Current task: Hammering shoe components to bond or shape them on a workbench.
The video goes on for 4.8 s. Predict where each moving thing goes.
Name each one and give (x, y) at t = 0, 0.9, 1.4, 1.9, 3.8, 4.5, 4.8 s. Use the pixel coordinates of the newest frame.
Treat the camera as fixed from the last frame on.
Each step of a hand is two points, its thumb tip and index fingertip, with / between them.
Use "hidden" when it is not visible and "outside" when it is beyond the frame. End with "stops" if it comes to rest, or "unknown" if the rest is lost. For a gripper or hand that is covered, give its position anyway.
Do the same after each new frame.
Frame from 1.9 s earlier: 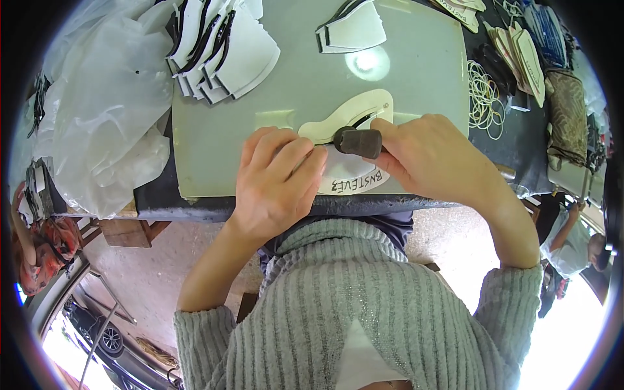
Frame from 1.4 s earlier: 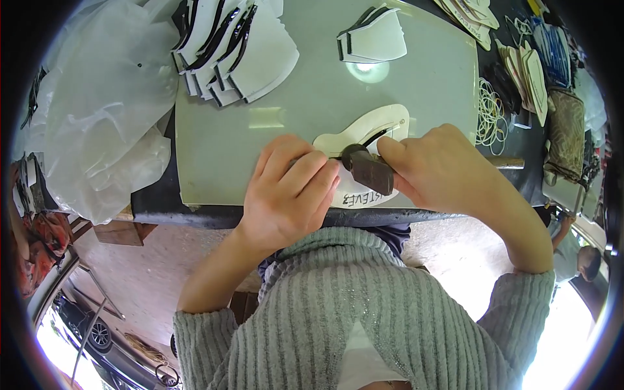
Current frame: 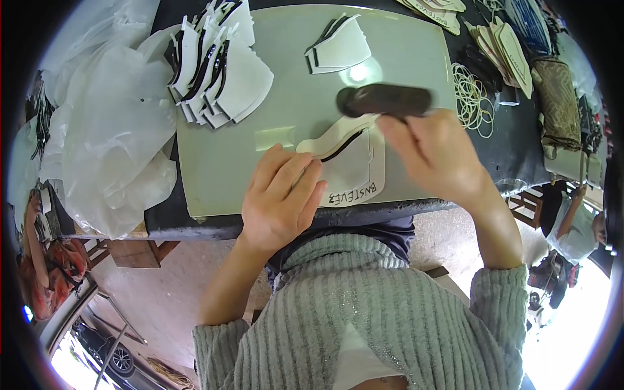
cobbler's hammer with wooden handle: (390, 101) (413, 144) (403, 153) (405, 138) (440, 139) (410, 165) (409, 166)
white shoe panel with black trim: (344, 166) (344, 166) (343, 156) (282, 61) (237, 67) stops
white shoe panel with black trim: (344, 48) (344, 48) (344, 48) (344, 48) (382, 106) (328, 150) (326, 151)
left hand: (317, 183)/(316, 169) (353, 196)/(344, 153) (328, 186)/(325, 164) (247, 69)/(236, 64) (369, 76)/(383, 52) (331, 163)/(325, 142) (332, 163)/(324, 139)
right hand: (370, 133)/(394, 127) (408, 109)/(394, 130) (388, 117)/(380, 133) (391, 114)/(385, 134) (416, 108)/(415, 106) (387, 152)/(387, 156) (385, 154)/(384, 156)

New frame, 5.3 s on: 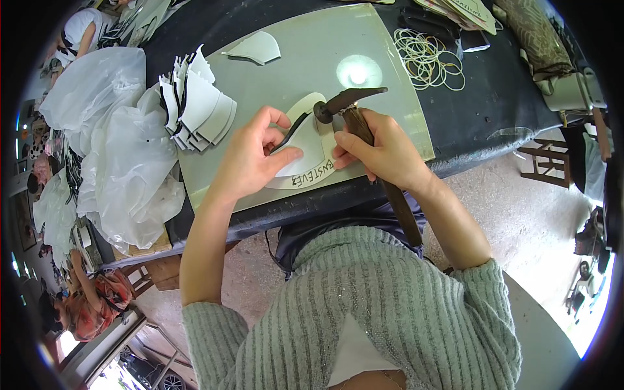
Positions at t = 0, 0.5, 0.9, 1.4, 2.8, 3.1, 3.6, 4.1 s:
cobbler's hammer with wooden handle: (368, 138) (342, 143) (347, 139) (350, 139) (363, 102) (347, 116) (357, 107) (357, 121)
cream template marked BNSTEVEZ: (307, 146) (307, 161) (300, 154) (304, 152) (317, 137) (311, 140) stops
white shoe panel with black trim: (303, 147) (304, 154) (300, 153) (303, 154) (327, 144) stops
left hand: (298, 154)/(284, 130) (302, 150)/(285, 126) (284, 154)/(275, 157) (284, 156)/(277, 149) (319, 149)/(315, 127) (318, 147)/(315, 126) (317, 159)/(312, 135) (315, 155)/(310, 133)
right hand: (338, 135)/(344, 136) (320, 137)/(322, 138) (319, 136)/(322, 139) (322, 131)/(325, 139) (356, 116)/(373, 104) (352, 120)/(369, 108) (356, 124)/(371, 113) (360, 134)/(373, 123)

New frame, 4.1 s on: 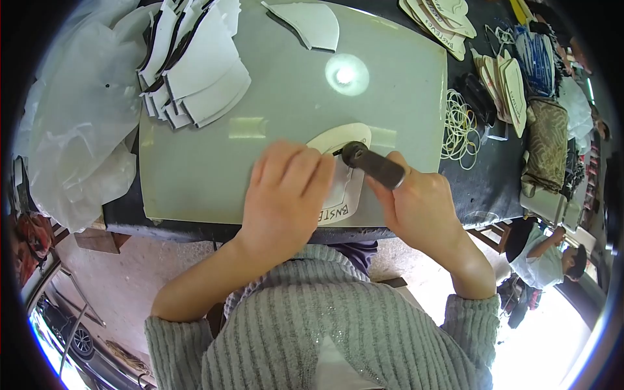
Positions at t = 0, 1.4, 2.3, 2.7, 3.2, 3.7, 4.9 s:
cobbler's hammer with wooden handle: (377, 168) (363, 154) (391, 150) (389, 146) (387, 149) (355, 169) (336, 162)
white shoe panel with black trim: (337, 179) (336, 178) (333, 179) (331, 182) (324, 185) stops
left hand: (316, 183)/(324, 160) (315, 186)/(324, 169) (311, 178)/(317, 164) (309, 189)/(308, 174) (296, 186)/(297, 160) (298, 195)/(309, 177) (303, 188)/(311, 174)
right hand: (373, 183)/(393, 179) (364, 173)/(384, 171) (374, 169)/(388, 163) (373, 166)/(396, 173) (378, 166)/(388, 161) (357, 188)/(379, 189) (341, 178)/(367, 176)

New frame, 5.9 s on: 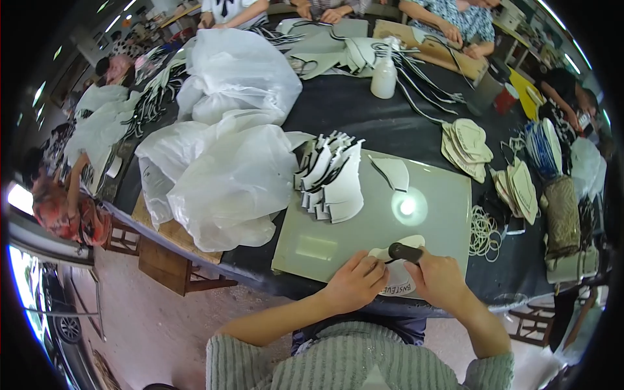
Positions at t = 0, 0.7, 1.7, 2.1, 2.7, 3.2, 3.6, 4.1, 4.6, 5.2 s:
cobbler's hammer with wooden handle: (408, 253) (412, 251) (431, 230) (422, 248) (399, 266) (397, 273) (392, 273) (385, 266) (385, 257) (402, 259)
white shoe panel with black trim: (398, 272) (398, 273) (398, 268) (398, 272) (393, 275) (389, 277) (387, 278) (385, 277) (384, 273) (388, 271)
left hand: (377, 282)/(385, 270) (381, 281)/(388, 269) (378, 273)/(383, 268) (378, 277)/(385, 269) (374, 280)/(379, 273) (373, 280)/(379, 270) (372, 280)/(376, 271) (372, 278)/(371, 271) (370, 276)/(370, 274) (370, 260)/(369, 250)
right hand: (404, 269)/(419, 267) (410, 263)/(421, 260) (426, 245)/(434, 248) (415, 261)/(427, 264) (401, 275)/(417, 274) (400, 280)/(417, 275) (395, 280)/(413, 276) (388, 275)/(407, 276) (386, 268)/(403, 270) (396, 268)/(412, 275)

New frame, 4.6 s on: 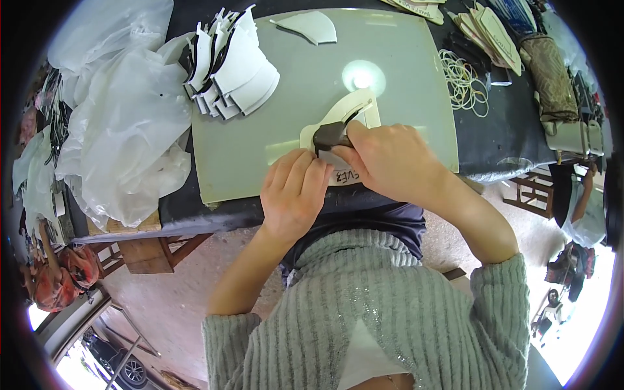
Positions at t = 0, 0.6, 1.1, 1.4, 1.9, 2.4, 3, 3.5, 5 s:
cobbler's hammer with wooden handle: (332, 136) (358, 133) (337, 146) (343, 136) (339, 136) (356, 119) (333, 134) (345, 79) (367, 109)
left hand: (323, 167)/(321, 164) (316, 146)/(308, 134) (309, 156)/(305, 146) (311, 165)/(309, 154) (309, 154)/(302, 143) (316, 139)/(306, 126) (302, 139)/(294, 132) (245, 114)/(257, 134) (312, 145)/(296, 142)
right hand: (339, 150)/(365, 146) (354, 147)/(380, 149) (347, 159)/(372, 155) (342, 154)/(367, 150) (342, 149)/(364, 146) (354, 137)/(373, 138) (340, 142)/(366, 137) (340, 107)/(370, 110) (368, 130)/(376, 125)

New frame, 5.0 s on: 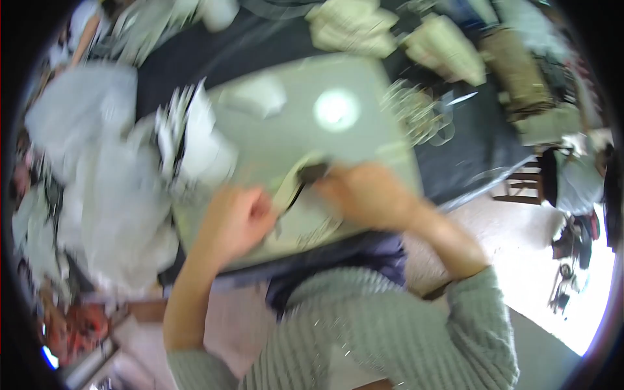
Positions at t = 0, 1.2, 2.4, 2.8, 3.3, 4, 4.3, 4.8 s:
cobbler's hammer with wooden handle: (314, 174) (291, 194) (358, 186) (354, 193) (354, 195) (379, 164) (363, 179) (354, 202)
white shoe panel with black trim: (309, 210) (309, 210) (309, 210) (300, 214) (209, 168) stops
white shoe panel with black trim: (261, 96) (261, 96) (261, 96) (261, 96) (261, 96) (316, 160) (319, 169) (296, 210)
left hand: (273, 214)/(260, 214) (268, 207)/(257, 197) (275, 231)/(261, 210) (279, 227)/(272, 223) (196, 184)/(183, 180) (303, 171)/(298, 142) (318, 168)/(309, 170) (300, 214)/(291, 190)
right hand: (317, 194)/(326, 185) (304, 212)/(320, 197) (344, 173)/(340, 189) (337, 178)/(333, 192) (340, 180)/(336, 194) (341, 174)/(346, 158) (331, 175)/(347, 165) (328, 207)/(337, 202)

